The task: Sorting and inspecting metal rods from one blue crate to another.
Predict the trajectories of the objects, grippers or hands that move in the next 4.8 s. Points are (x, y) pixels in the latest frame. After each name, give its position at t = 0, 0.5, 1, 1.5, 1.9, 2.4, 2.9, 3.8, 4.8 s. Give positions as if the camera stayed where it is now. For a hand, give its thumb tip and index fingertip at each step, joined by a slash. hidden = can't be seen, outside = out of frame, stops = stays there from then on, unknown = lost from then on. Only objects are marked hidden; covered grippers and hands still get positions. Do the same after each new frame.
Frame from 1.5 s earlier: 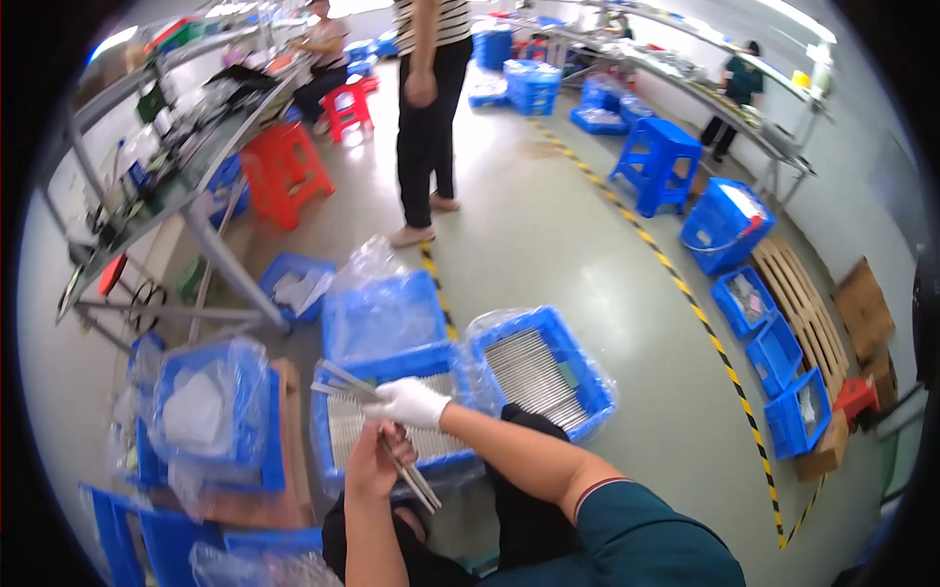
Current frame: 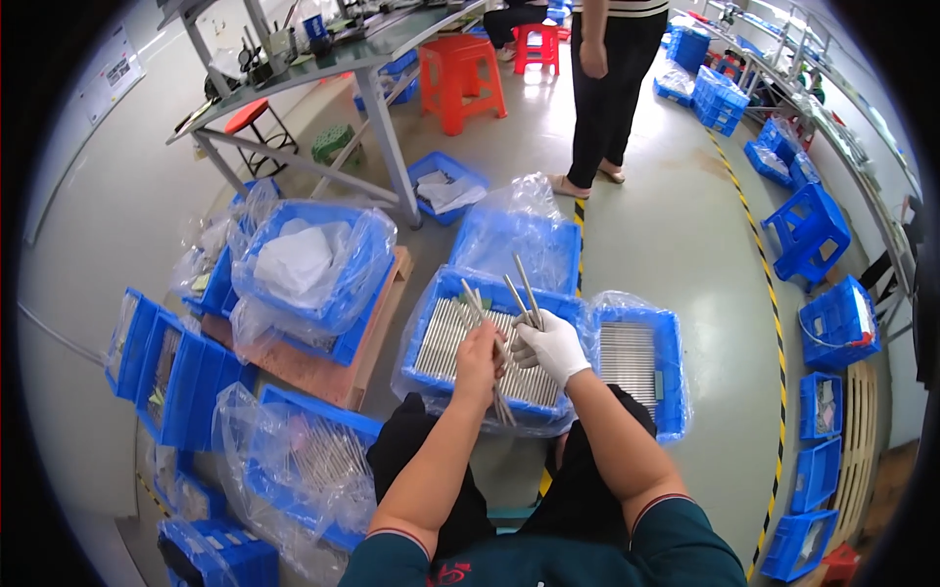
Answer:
bunch of metal rods: (502, 338) (536, 370) (514, 353) (488, 344) (481, 346) (495, 353) (488, 351) (496, 353) (505, 371)
left hand: (487, 323)/(501, 338) (535, 361)/(535, 380) (501, 334)/(514, 356) (462, 313)/(479, 324) (448, 312)/(472, 319) (484, 321)/(500, 333) (475, 320)/(493, 323) (489, 328)/(500, 343) (500, 336)/(520, 356)
right hand: (517, 324)/(513, 326) (556, 282)/(556, 294) (514, 315)/(520, 330) (519, 324)/(519, 339) (507, 350)/(496, 349) (507, 334)/(495, 334) (505, 345)/(507, 353) (523, 308)/(520, 322) (507, 332)/(513, 336)

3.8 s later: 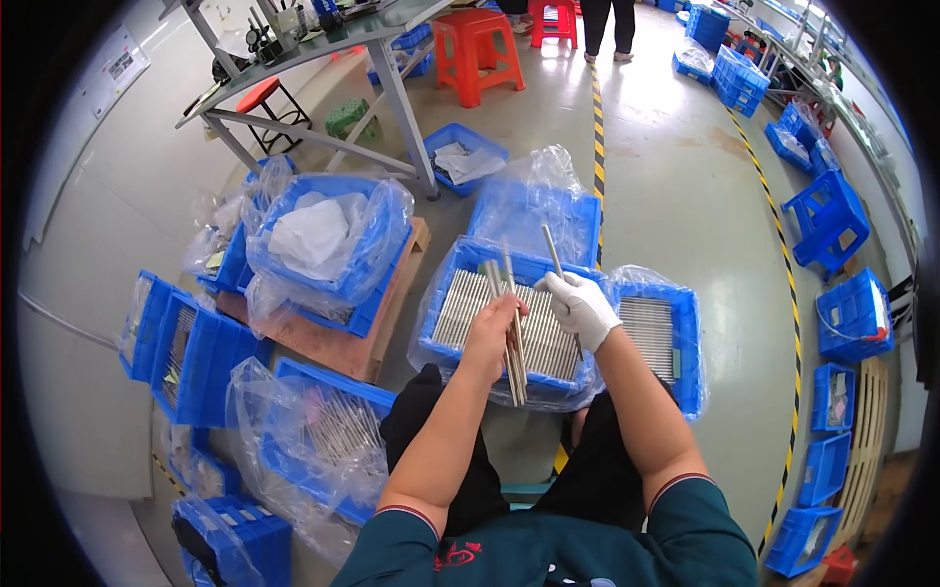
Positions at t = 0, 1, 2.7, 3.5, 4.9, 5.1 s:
bunch of metal rods: (517, 323) (518, 342) (491, 326) (513, 339) (308, 309) (430, 274)
left hand: (510, 297)/(521, 313) (521, 305)/(542, 326) (489, 285)/(510, 293) (552, 315)/(558, 336) (525, 295)/(541, 310) (449, 274)/(464, 284)
right hand: (546, 277)/(542, 291) (528, 301)/(534, 305) (528, 320)/(524, 336) (544, 278)/(545, 287) (529, 344)/(542, 360) (549, 309)/(555, 316)

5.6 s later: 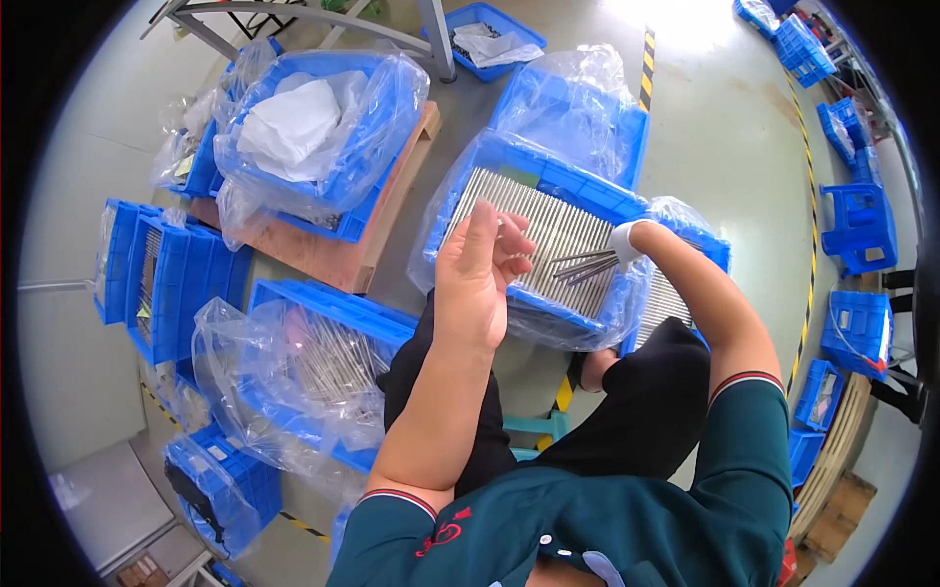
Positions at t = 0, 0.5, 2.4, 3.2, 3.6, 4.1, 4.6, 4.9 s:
bunch of metal rods: (595, 264) (570, 248) (571, 254) (571, 254) (571, 254) hidden hidden hidden
small metal sleeve: (499, 223) (509, 234) (511, 241) (517, 239) (510, 244) (499, 241) (529, 251) (535, 245)
left hand: (472, 205)/(503, 232) (483, 215)/(514, 246) (487, 220)/(519, 253) (493, 220)/(525, 252) (489, 223)/(520, 254) (482, 219)/(511, 250) (516, 224)/(532, 257) (522, 221)/(539, 253)
right hand: (622, 276)/(620, 266) (577, 248)/(574, 241) (559, 251)/(560, 252) (575, 214)/(570, 209) (571, 218)/(567, 214) (667, 215)/(663, 197) (676, 338)/(675, 338) (663, 323)/(664, 316)

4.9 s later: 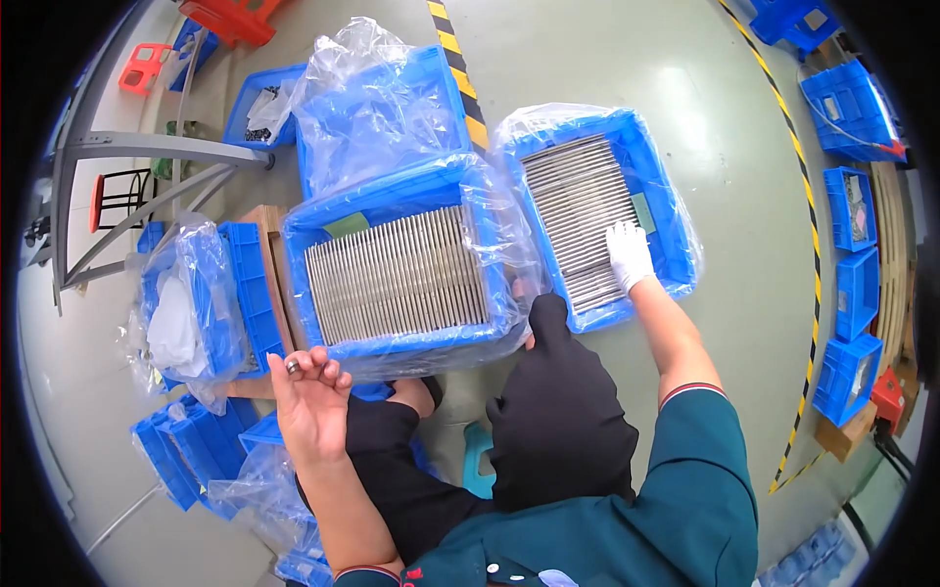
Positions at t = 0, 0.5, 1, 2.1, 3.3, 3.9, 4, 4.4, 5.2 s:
bunch of metal rods: (599, 264) (591, 245) (615, 266) (294, 356) (299, 320) (304, 301) (315, 279) (363, 224) (292, 317)
small metal sleeve: (294, 368) (287, 370) (275, 381) (233, 361) hidden hidden hidden hidden hidden
left hand: (267, 361)/(300, 372) (265, 360)/(300, 371) (246, 378)/(283, 387) (213, 365)/(240, 353) (289, 349)/(312, 336) (313, 370)/(354, 385) (329, 371)/(368, 387) (294, 380)/(333, 387) (266, 358)/(289, 355)
right hand: (614, 242)/(612, 232) (600, 234)/(604, 237) (615, 284)/(620, 280) (317, 392)/(326, 378) (295, 372)/(304, 359) (278, 323)/(304, 319) (287, 297)/(316, 297) (321, 227)/(354, 240) (303, 355)/(325, 338)

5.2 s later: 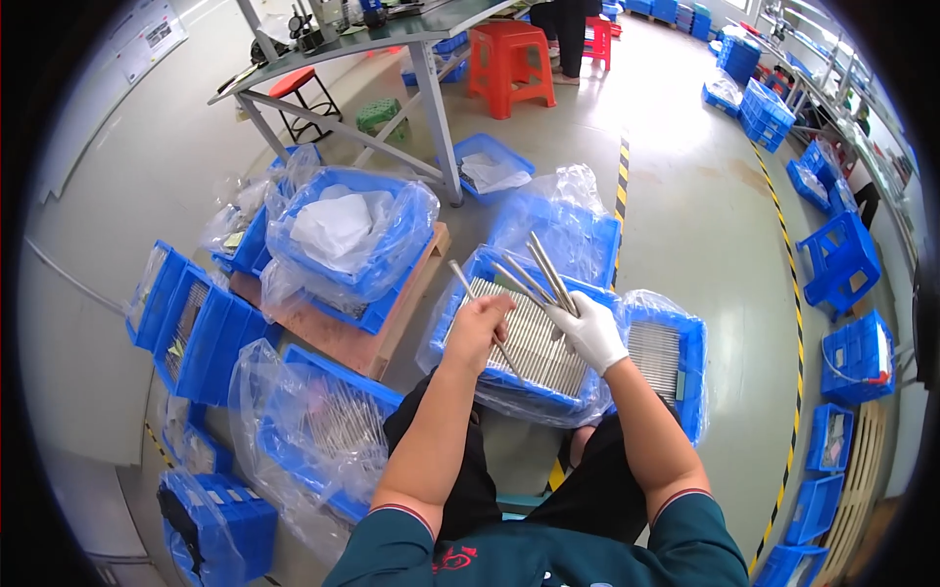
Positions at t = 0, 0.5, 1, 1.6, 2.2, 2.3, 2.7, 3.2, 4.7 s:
bunch of metal rods: (551, 291) (536, 304) (545, 306) (576, 302) (594, 307) (573, 312) (549, 303) (518, 312) (599, 320)
left hand: (506, 297)/(513, 309) (474, 277)/(499, 284) (516, 295)/(535, 300) (544, 313)/(552, 335) (547, 322)/(554, 351) (547, 320)/(557, 348) (535, 312)/(547, 332) (476, 280)/(498, 290) (564, 341)/(566, 364)
right hand: (553, 309)/(557, 315) (543, 326)/(546, 325) (544, 319)/(543, 319) (566, 285)/(564, 290) (592, 275)/(598, 293) (561, 298)/(564, 306) (553, 296)/(559, 305) (546, 321)/(548, 324) (617, 250)/(617, 270)

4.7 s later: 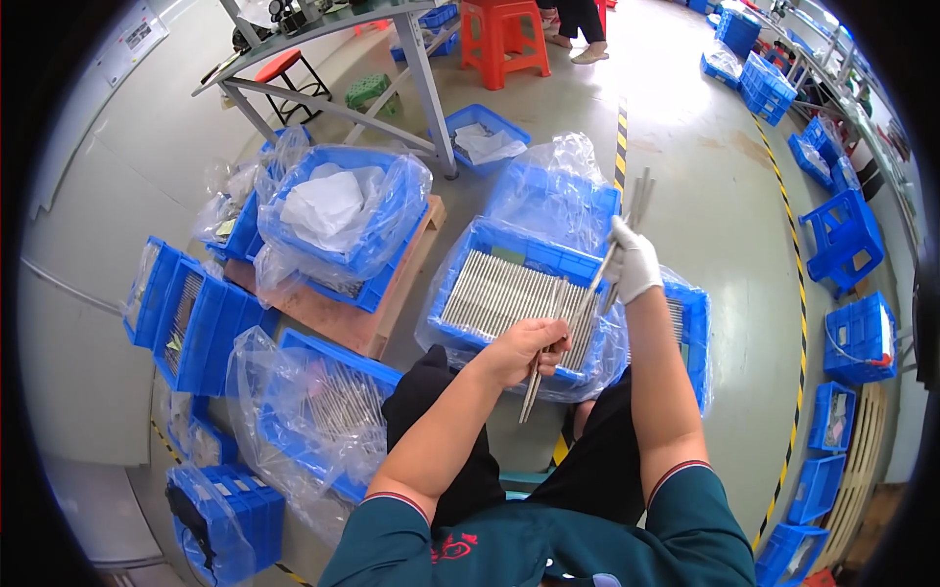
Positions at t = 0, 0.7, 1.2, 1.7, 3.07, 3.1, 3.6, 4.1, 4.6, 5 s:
bunch of metal rods: (595, 293) (540, 297) (510, 293) (507, 296) (526, 283) (498, 284) (503, 277) (557, 292) (521, 321) (493, 291)
left hand: (559, 317)/(562, 340) (527, 290)/(542, 310) (476, 260)/(496, 268) (477, 261)/(495, 271) (522, 279)/(533, 284) (510, 279)/(522, 283) (483, 272)/(492, 287) (536, 305)/(541, 329) (510, 287)/(528, 310) (454, 252)/(470, 265)
right hand: (612, 220)/(612, 242) (543, 269)/(547, 287) (538, 298)/(537, 307) (534, 309)/(533, 308) (530, 291)/(523, 298) (518, 296)/(515, 303) (520, 271)/(524, 281) (595, 221)/(585, 239) (520, 285)/(527, 289) (522, 285)/(526, 301)

